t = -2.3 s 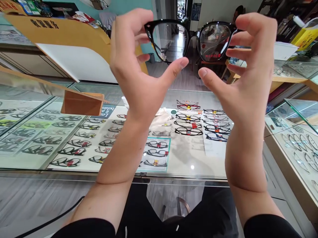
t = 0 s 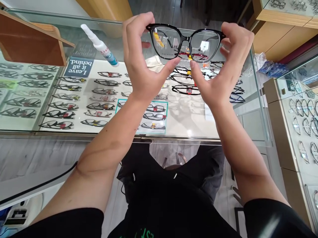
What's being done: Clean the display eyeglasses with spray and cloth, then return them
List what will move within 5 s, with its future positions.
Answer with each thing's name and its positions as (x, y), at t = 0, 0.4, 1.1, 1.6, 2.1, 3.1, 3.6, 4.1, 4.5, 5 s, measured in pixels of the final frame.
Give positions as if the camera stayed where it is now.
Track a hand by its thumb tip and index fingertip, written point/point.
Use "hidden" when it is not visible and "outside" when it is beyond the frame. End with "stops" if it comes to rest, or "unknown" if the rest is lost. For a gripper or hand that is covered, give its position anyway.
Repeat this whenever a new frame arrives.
black-framed eyeglasses: (186, 43) (185, 43) (186, 43) (186, 42) (184, 37) (183, 38) (183, 39) (186, 38) (183, 33) (187, 43)
left hand: (173, 67)/(148, 18) (177, 79)/(155, 20) (181, 69)/(153, 16) (181, 66)/(154, 12) (179, 66)/(147, 11) (176, 70)/(145, 9) (182, 63)/(145, 9) (177, 68)/(146, 11) (176, 64)/(141, 11) (180, 66)/(147, 15)
right hand: (196, 69)/(216, 26) (189, 65)/(217, 23) (192, 67)/(216, 27) (195, 66)/(216, 26) (192, 65)/(220, 17) (192, 68)/(216, 23) (193, 66)/(216, 22) (195, 63)/(226, 16) (205, 62)/(232, 12) (236, 36)/(221, 34)

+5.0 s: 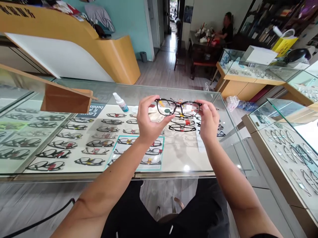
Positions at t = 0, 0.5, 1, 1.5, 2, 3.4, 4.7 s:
black-framed eyeglasses: (178, 108) (179, 109) (180, 108) (178, 113) (178, 109) (200, 93) hidden
left hand: (175, 118)/(158, 98) (175, 116)/(161, 98) (175, 116)/(163, 97) (179, 124)/(171, 99) (176, 117)/(164, 100) (199, 93)/(196, 94) (184, 118)/(175, 126)
right hand: (203, 105)/(197, 103) (202, 105)/(195, 104) (200, 107)/(196, 103) (185, 117)/(184, 120) (183, 116)/(182, 119) (185, 117)/(185, 128) (218, 103)/(213, 116)

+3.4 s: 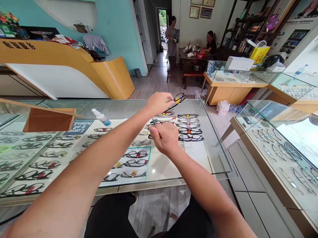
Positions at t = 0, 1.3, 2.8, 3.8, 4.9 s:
black-framed eyeglasses: (175, 102) hidden (151, 120) (151, 118) (150, 113)
left hand: (173, 103)/(172, 103) (160, 127)/(153, 135) (153, 121)/(153, 124) (151, 120)/(151, 120) (148, 119)/(148, 121)
right hand: (149, 127)/(156, 136) (180, 111)/(182, 122) (149, 124)/(157, 127) (154, 121)/(161, 124) (159, 121)/(161, 107)

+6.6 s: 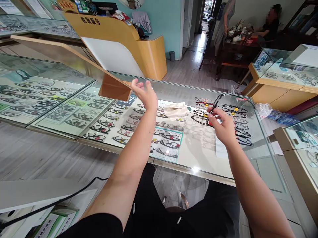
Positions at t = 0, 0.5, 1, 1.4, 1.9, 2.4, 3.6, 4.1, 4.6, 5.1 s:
black-framed eyeglasses: (215, 106) (224, 103) (212, 109) (207, 112) (215, 108) (218, 107) (218, 107) (217, 108) (215, 108) (213, 111)
small white spray bottle with blue label: hidden hidden (190, 104) (194, 109) (198, 109) (193, 101) (157, 93) stops
cream cleaning cloth: (176, 110) (176, 110) (176, 110) (176, 110) (176, 110) (176, 110) (181, 111) (181, 111) (179, 105) (198, 106)
right hand: (209, 115)/(207, 112) (219, 110)/(214, 107) (211, 114)/(203, 114) (207, 117)/(199, 119) (214, 113)/(206, 113) (218, 111)/(209, 110) (218, 111)/(210, 110) (217, 111)/(209, 110) (216, 111)/(208, 112) (213, 113)/(204, 113)

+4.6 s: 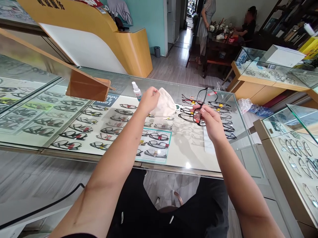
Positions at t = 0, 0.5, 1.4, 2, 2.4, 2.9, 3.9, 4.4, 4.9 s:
black-framed eyeglasses: (200, 106) (198, 108) (192, 114) (193, 114) (194, 115) (191, 117) (194, 117) stops
cream cleaning cloth: (164, 104) (184, 103) (193, 106) (194, 108) (193, 106) (192, 110) (188, 111) (190, 111) (190, 109)
left hand: (158, 95)/(159, 95) (178, 94)/(174, 95) (195, 101)/(188, 95) (195, 104)/(192, 106) (198, 110)/(193, 107) (193, 101)/(188, 110) (192, 101)/(190, 110) (192, 101)/(188, 109) (196, 107)/(192, 108)
right hand: (200, 108)/(194, 110) (197, 111)/(189, 111) (191, 116)/(185, 123) (193, 116)/(184, 121) (195, 115)/(186, 122) (190, 119)/(183, 126) (194, 116)/(187, 124) (192, 117)/(184, 125) (193, 117)/(186, 124)

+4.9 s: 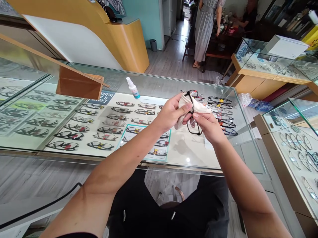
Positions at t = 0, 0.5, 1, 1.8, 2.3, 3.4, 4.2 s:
black-framed eyeglasses: (193, 113) (194, 112) (195, 110) (193, 111) (192, 112) (210, 102) (207, 102)
cream cleaning cloth: (189, 106) (190, 105) (192, 105) (191, 105) (190, 105) (187, 108) (197, 121)
left hand: (196, 104)/(191, 104) (195, 109)/(193, 100) (193, 98)/(189, 101) (198, 105)/(189, 105) (198, 108)/(191, 103) (184, 88)/(189, 97) (201, 108)/(202, 118)
right hand: (192, 114)/(185, 121) (196, 112)/(186, 117) (196, 109)/(186, 115) (193, 112)/(184, 120) (193, 112)/(184, 120) (214, 100)/(201, 108) (211, 102)/(197, 104)

